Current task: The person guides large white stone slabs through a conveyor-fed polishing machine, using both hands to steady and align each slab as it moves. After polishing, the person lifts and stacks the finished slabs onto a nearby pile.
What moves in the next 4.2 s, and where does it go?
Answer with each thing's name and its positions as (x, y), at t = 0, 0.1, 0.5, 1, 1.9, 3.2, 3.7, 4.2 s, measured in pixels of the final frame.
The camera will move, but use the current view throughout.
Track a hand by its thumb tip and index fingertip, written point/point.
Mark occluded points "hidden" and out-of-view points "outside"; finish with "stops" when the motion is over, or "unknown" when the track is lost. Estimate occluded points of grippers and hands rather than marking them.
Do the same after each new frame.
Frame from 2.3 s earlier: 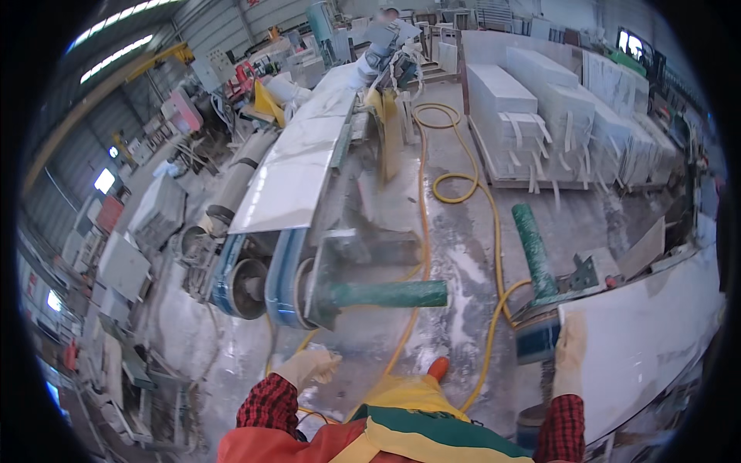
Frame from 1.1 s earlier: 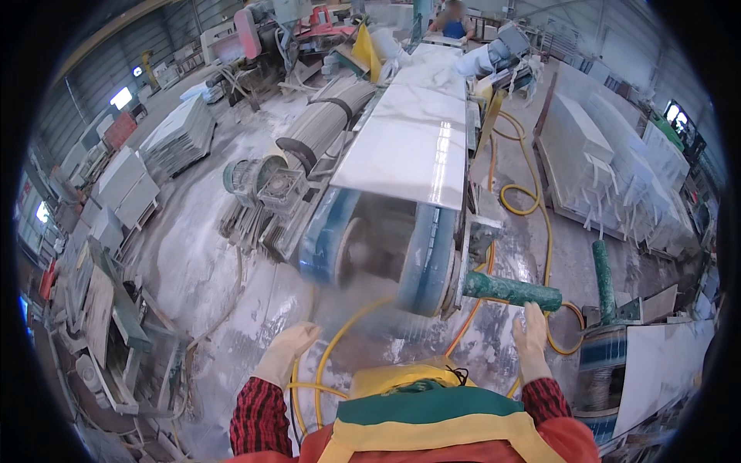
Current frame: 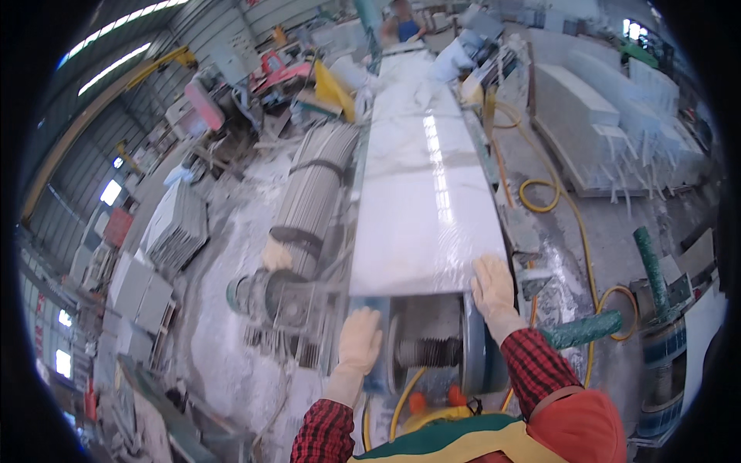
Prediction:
left hand: (379, 334)/(377, 311) (380, 315)/(378, 293) (383, 292)/(380, 276) (385, 288)/(383, 276) (387, 296)/(385, 280) (384, 304)/(383, 286) stops
right hand: (477, 279)/(478, 262) (476, 280)/(477, 263) (476, 283)/(478, 267) (482, 278)/(483, 270) (485, 279)/(485, 263) (486, 287)/(486, 273) stops

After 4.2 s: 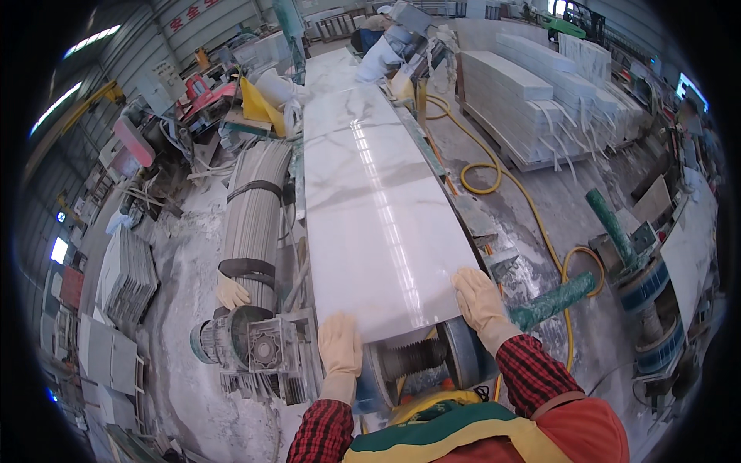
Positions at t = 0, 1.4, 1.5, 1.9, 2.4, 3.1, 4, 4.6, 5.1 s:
left hand: (358, 335)/(351, 317) (357, 343)/(349, 324) (357, 345)/(349, 325) (360, 347)/(353, 329) (361, 350)/(353, 334) (363, 356)/(355, 340) (357, 344)/(351, 327) (357, 331)/(349, 310) (357, 336)/(349, 317)
right hand: (461, 293)/(456, 280) (463, 301)/(461, 288) (464, 300)/(460, 290) (465, 304)/(462, 293) (466, 307)/(463, 296) (468, 312)/(465, 301) (460, 305)/(459, 287) (451, 283)/(449, 262) (447, 272)/(445, 254)

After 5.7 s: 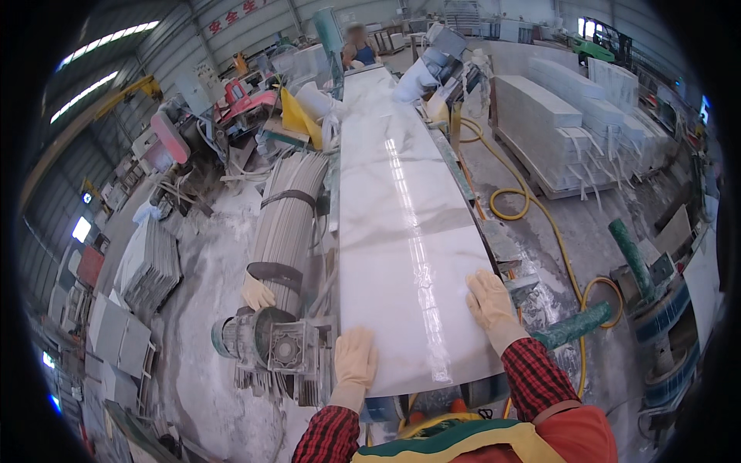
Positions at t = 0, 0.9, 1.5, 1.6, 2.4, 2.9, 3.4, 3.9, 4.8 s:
white polished marble slab: (416, 309) (432, 327) (426, 326) (423, 325) (434, 359) (459, 359) (569, 380) (644, 380) (657, 355)
left hand: (375, 350)/(370, 331) (370, 372)/(367, 354) (367, 390)/(368, 369) (374, 379)/(374, 357) (390, 310)/(388, 287) (394, 317)/(373, 307) (485, 354)/(478, 345) (601, 329)/(591, 338) (628, 305)/(615, 312)
right hand: (471, 296)/(470, 278) (507, 385)/(506, 373) (439, 387)/(432, 382) (447, 375)/(439, 375) (462, 423)/(449, 421) (452, 428)/(446, 415) (556, 428)/(555, 419) (656, 411)/(663, 401) (638, 427)/(637, 422)

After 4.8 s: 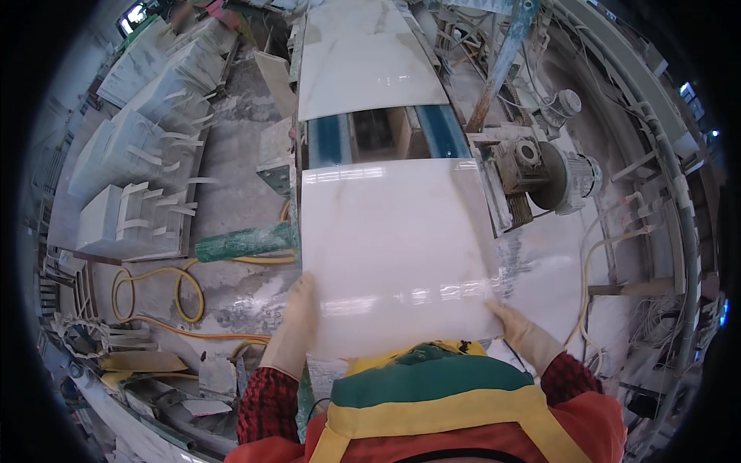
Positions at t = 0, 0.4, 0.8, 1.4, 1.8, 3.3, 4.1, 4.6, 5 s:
white polished marble slab: (397, 257) (396, 237) (394, 240) (389, 197) (390, 189) (381, 171) (371, 160) stops
left hand: (304, 275)/(311, 278) (304, 294)/(320, 301) (301, 304)/(316, 313) (307, 258)/(322, 262) (337, 281)/(357, 286) (352, 255)/(359, 260) (238, 389)/(244, 383) outside outside
right hand: (487, 306)/(478, 293) (485, 318)/(477, 285) (483, 324)/(475, 294) (480, 261)/(475, 239) (469, 259)/(456, 266) (448, 227)/(435, 248) (434, 256)/(436, 280) (370, 268)/(388, 285) (382, 323)/(400, 332)

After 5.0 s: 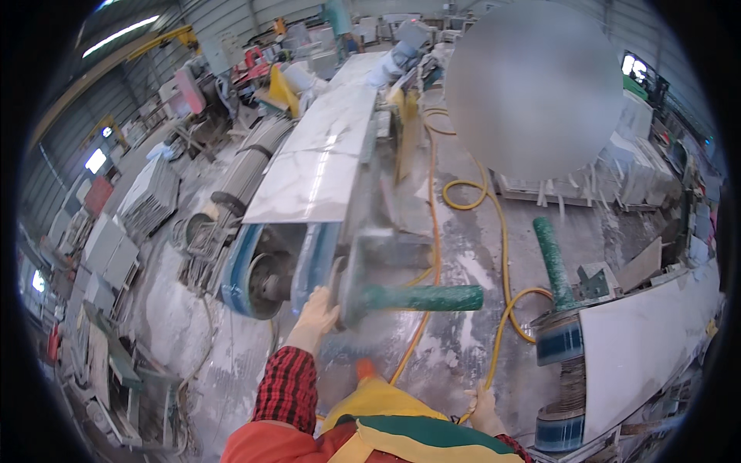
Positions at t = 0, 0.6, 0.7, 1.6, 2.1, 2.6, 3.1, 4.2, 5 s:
left hand: (335, 308)/(326, 291) (286, 313)/(289, 300) (262, 309)/(264, 297) (244, 278)/(243, 265) (267, 254)/(263, 232) (270, 249)/(268, 231) (267, 248)/(265, 231) (267, 256)/(264, 238) (265, 259)/(263, 241)
right hand: (480, 379)/(467, 394) (424, 333)/(410, 350) (405, 315)/(394, 328) (336, 236)/(338, 222) (333, 231)/(337, 216) (331, 232)/(335, 218) (331, 235)/(335, 221) (332, 235)/(330, 223) (329, 236)/(327, 226)

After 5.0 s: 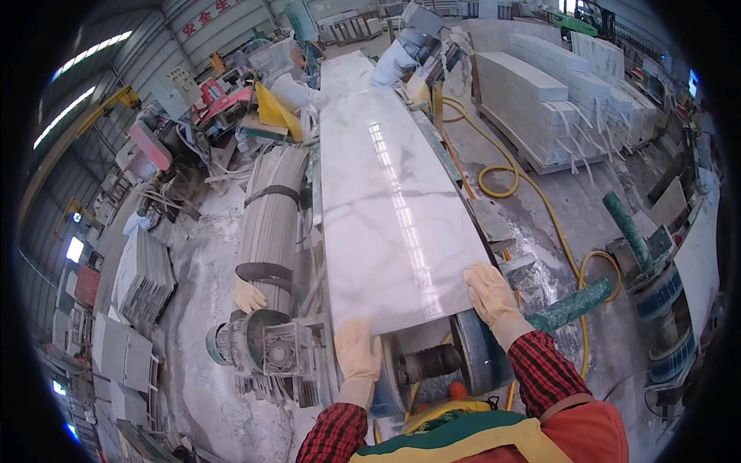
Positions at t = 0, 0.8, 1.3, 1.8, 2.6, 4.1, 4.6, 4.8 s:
right hand: (473, 289)/(468, 277) (474, 293)/(470, 283) (475, 296)/(471, 286) (477, 300)/(473, 289) (479, 306)/(476, 294) (481, 314)/(479, 304) (488, 331)/(486, 317) (491, 333)/(489, 321)

